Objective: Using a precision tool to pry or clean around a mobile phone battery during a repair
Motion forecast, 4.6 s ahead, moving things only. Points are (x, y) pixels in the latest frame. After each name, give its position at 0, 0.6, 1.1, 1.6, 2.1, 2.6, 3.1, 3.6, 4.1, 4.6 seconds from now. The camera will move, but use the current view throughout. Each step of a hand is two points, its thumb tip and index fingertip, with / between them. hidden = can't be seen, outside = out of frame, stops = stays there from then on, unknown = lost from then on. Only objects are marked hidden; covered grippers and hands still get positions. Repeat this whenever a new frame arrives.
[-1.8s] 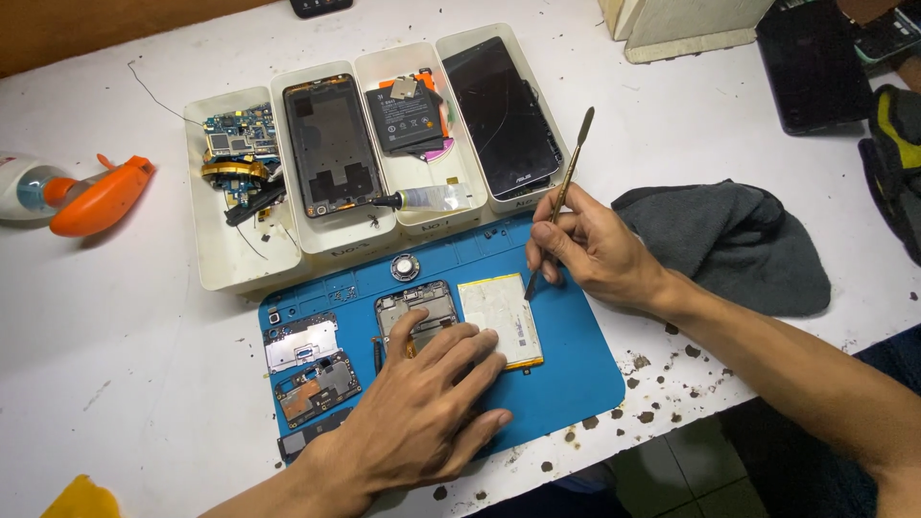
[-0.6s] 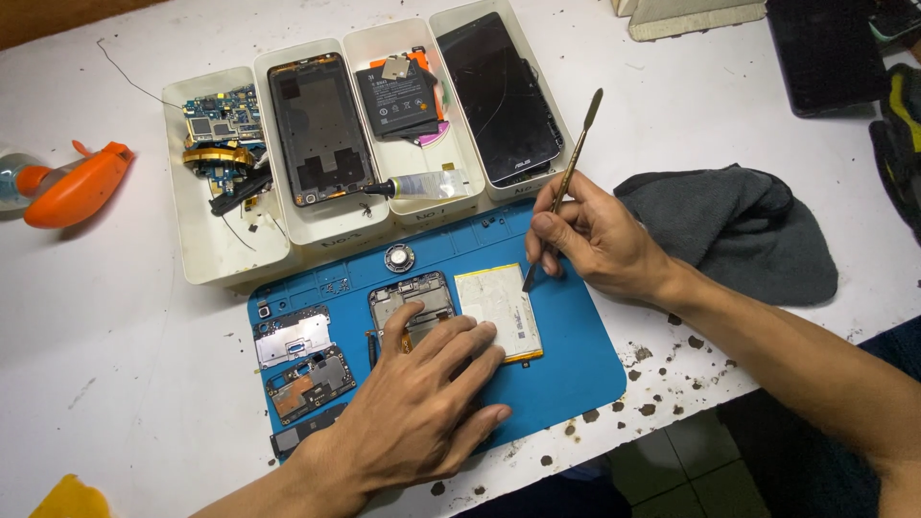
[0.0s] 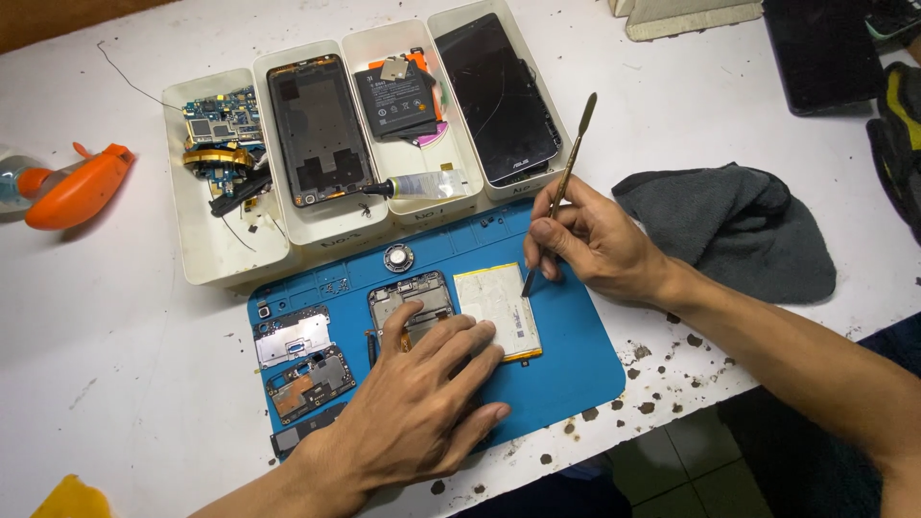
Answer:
right hand: (532, 227)/(538, 224) (533, 222)/(538, 221) (534, 215)/(539, 216) (537, 206)/(543, 205) (539, 207)/(543, 204) (534, 213)/(537, 214) (535, 216)/(538, 213) (531, 229)/(531, 225) (532, 222)/(531, 220) (539, 213)/(540, 209)

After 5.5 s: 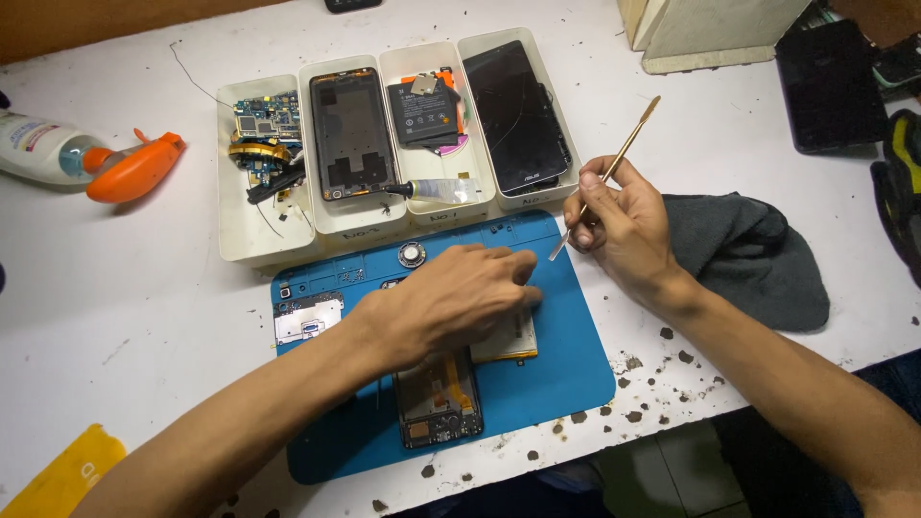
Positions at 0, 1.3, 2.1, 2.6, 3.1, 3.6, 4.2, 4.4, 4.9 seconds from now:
metal spatula pry tool: (603, 178) (569, 198) (577, 193) (573, 197) (549, 205) stops
left hand: (504, 289)/(519, 302) (446, 317)/(444, 317) (354, 223)/(369, 226) (422, 293)/(417, 260) (491, 384)/(492, 342) (492, 384)/(493, 341) (496, 390)/(497, 345) stops
right hand: (585, 174)/(583, 171) (538, 224)/(535, 203) (544, 213)/(543, 194) (545, 212)/(542, 206) (520, 224)/(523, 225) (522, 216)/(520, 208) (523, 214)/(523, 209) (521, 218)/(525, 214) (523, 220)/(530, 217)

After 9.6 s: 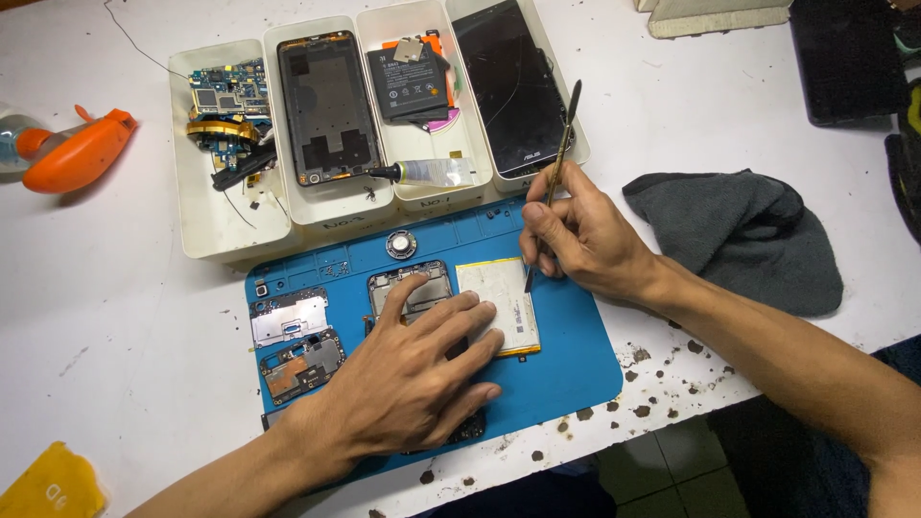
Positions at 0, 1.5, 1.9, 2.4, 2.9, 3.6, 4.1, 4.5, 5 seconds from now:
metal spatula pry tool: (553, 186) (565, 175) (565, 175) (563, 177) (558, 185) (570, 172) (563, 177) (559, 183) (574, 155)
right hand: (526, 208)/(532, 207) (528, 207)/(540, 189) (529, 204)/(546, 191) (526, 210)/(546, 198) (522, 222)/(540, 207) (531, 200)/(549, 191) (524, 210)/(544, 200) (521, 218)/(539, 204) (537, 179)/(545, 171)

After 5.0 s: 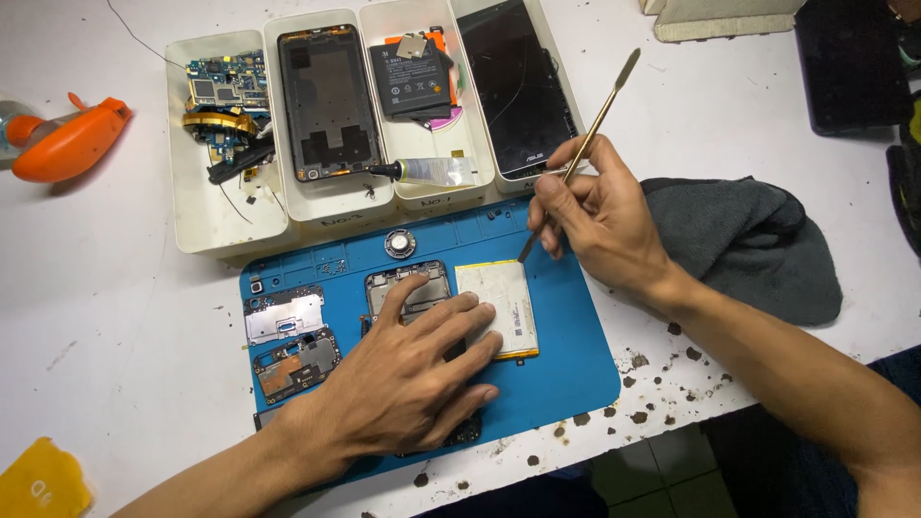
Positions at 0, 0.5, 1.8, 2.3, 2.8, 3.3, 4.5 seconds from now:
metal spatula pry tool: (578, 157) (556, 178) (568, 167) (567, 170) (565, 171) (554, 183) (557, 180)
right hand: (540, 181)/(549, 172) (520, 211)/(533, 204) (533, 192)/(545, 186) (529, 199)/(544, 193) (527, 202)/(541, 195) (517, 219)/(531, 213) (521, 211)/(536, 208)

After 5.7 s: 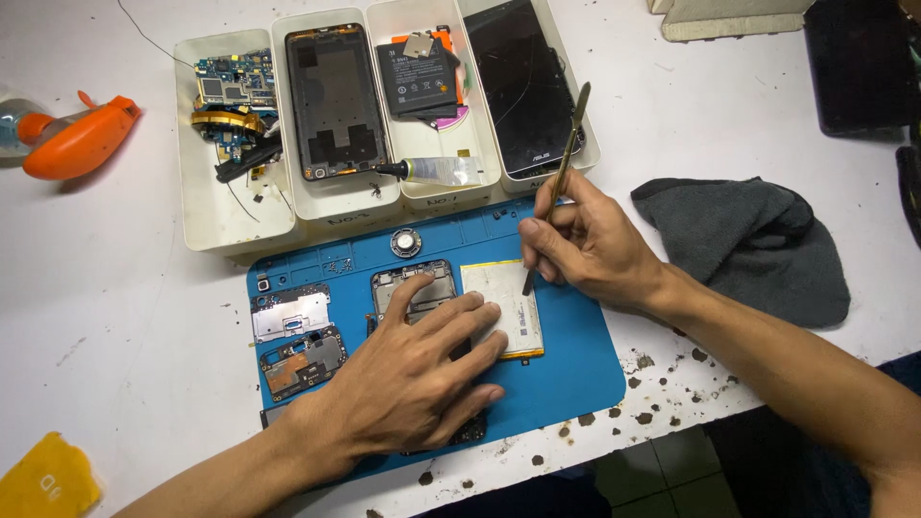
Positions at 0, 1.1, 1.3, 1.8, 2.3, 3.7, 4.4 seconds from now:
metal spatula pry tool: (557, 189) (558, 189) (581, 169) (603, 157) (614, 157) (566, 189) (574, 187)
left hand: (502, 396)/(500, 343) (500, 391)/(500, 346) (497, 388)/(502, 348) (519, 376)/(531, 290) (519, 372)/(529, 271) (508, 365)/(496, 278) (508, 366)/(495, 282)
right hand: (522, 229)/(538, 221) (524, 228)/(541, 219) (551, 190)/(560, 188) (570, 174)/(584, 174) (581, 166)/(584, 173) (536, 210)/(533, 198) (544, 217)/(535, 188)

